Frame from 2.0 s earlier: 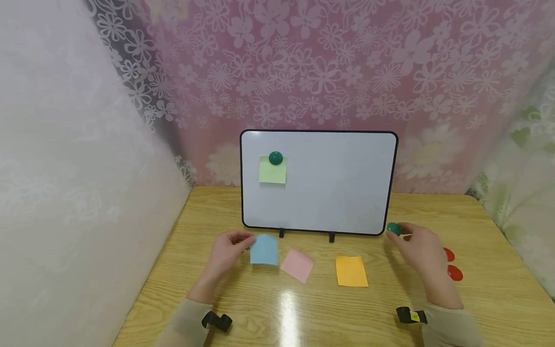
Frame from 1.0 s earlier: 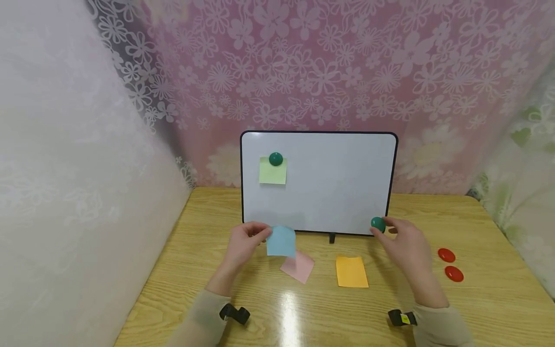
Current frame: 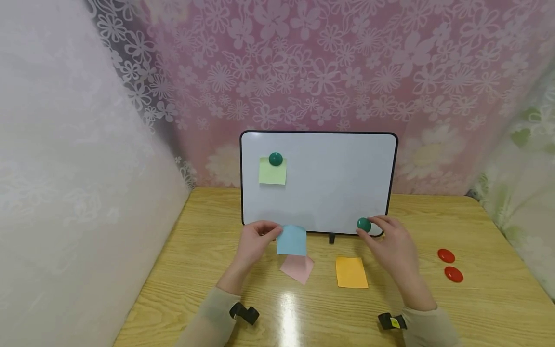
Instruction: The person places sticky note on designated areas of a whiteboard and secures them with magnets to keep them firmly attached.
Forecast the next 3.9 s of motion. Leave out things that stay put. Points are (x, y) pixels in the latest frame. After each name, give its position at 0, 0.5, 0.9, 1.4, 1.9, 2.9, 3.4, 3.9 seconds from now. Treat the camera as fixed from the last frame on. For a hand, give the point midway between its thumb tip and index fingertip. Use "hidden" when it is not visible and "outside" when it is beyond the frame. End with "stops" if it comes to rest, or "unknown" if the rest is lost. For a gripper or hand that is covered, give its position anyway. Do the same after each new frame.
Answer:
blue sticky note: (292, 241) (301, 239) (308, 228) (315, 221) (318, 219) (317, 213) (319, 204) (319, 200)
green round magnet: (364, 225) (354, 223) (351, 218) (351, 213) (351, 211) (344, 208) (341, 203) (340, 201)
left hand: (288, 228) (298, 224) (305, 215) (311, 209) (314, 206) (314, 200) (315, 192) (316, 189)
right hand: (368, 227) (358, 226) (355, 220) (355, 215) (355, 213) (349, 211) (346, 205) (344, 202)

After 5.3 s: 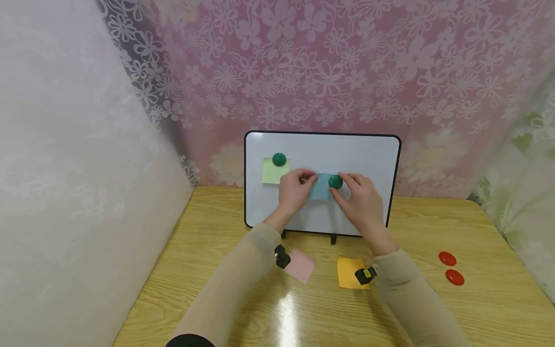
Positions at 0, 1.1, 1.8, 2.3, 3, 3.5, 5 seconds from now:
blue sticky note: (322, 187) (325, 179) (326, 178) stops
green round magnet: (336, 182) (332, 169) (331, 166) stops
left hand: (323, 175) (325, 167) (325, 165) (324, 164) (325, 163) (325, 163) (330, 198)
right hand: (340, 183) (336, 170) (337, 167) (336, 165) (336, 163) (336, 163) (346, 189)

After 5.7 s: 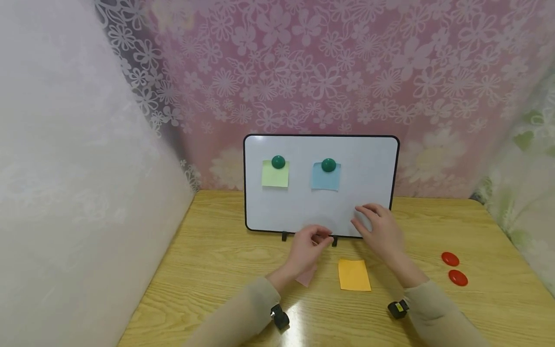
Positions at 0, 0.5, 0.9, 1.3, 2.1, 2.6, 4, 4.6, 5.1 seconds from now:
left hand: (338, 236) (347, 252) (352, 256) (354, 256) (346, 261) (344, 263) stops
right hand: (360, 215) (378, 229) (395, 242) (421, 255) (452, 271) (454, 276) (458, 278) (457, 280) unknown

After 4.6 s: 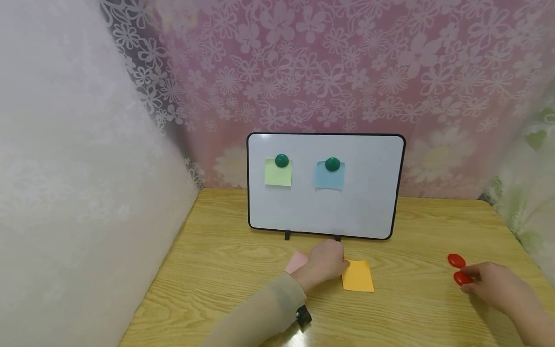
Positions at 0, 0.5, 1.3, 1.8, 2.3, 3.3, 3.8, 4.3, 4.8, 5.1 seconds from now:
orange sticky note: (357, 276) (358, 275) (353, 276) (351, 273) (352, 271) (353, 269) (354, 269) (350, 268) (346, 267) (344, 266)
red round magnet: (463, 279) (462, 279) (461, 280) (459, 280) (456, 280) (434, 270) (417, 265) (403, 259) (394, 257) (391, 255)

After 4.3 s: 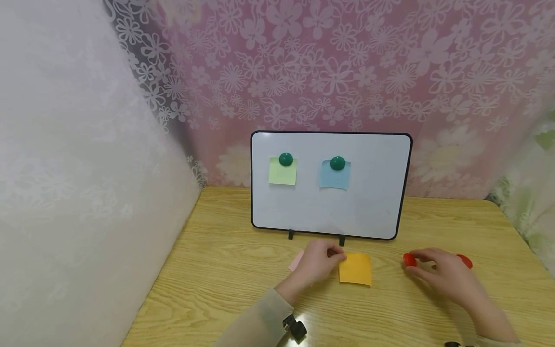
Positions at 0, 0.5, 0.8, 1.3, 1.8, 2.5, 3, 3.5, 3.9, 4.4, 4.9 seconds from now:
orange sticky note: (356, 269) (351, 267) (349, 266) (334, 259) (321, 254) (302, 251) (298, 248) (293, 246) (290, 243) (287, 241) (285, 236)
red round magnet: (409, 260) (401, 257) (397, 256) (384, 252) (370, 248) (349, 245) (342, 245) (334, 243) (325, 242) (315, 236) (304, 230)
left hand: (351, 256) (347, 255) (344, 254) (329, 248) (316, 244) (300, 241) (296, 238) (292, 236) (289, 233) (286, 230) (285, 226)
right hand: (411, 263) (402, 260) (399, 258) (385, 254) (374, 250) (354, 246) (346, 246) (337, 245) (328, 243) (318, 238) (309, 233)

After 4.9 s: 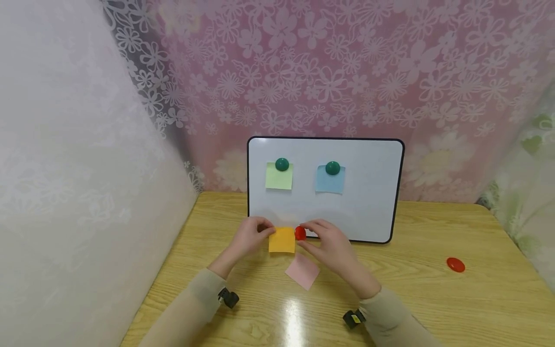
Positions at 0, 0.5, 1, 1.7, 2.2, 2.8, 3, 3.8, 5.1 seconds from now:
orange sticky note: (282, 240) (280, 234) (279, 232) (278, 226) (276, 222) stops
red round magnet: (300, 233) (294, 225) (290, 224) (287, 220) (282, 212) (281, 209) stops
left hand: (281, 230) (280, 225) (278, 223) (279, 217) (278, 212) stops
right hand: (305, 236) (298, 228) (295, 226) (292, 221) (287, 213) stops

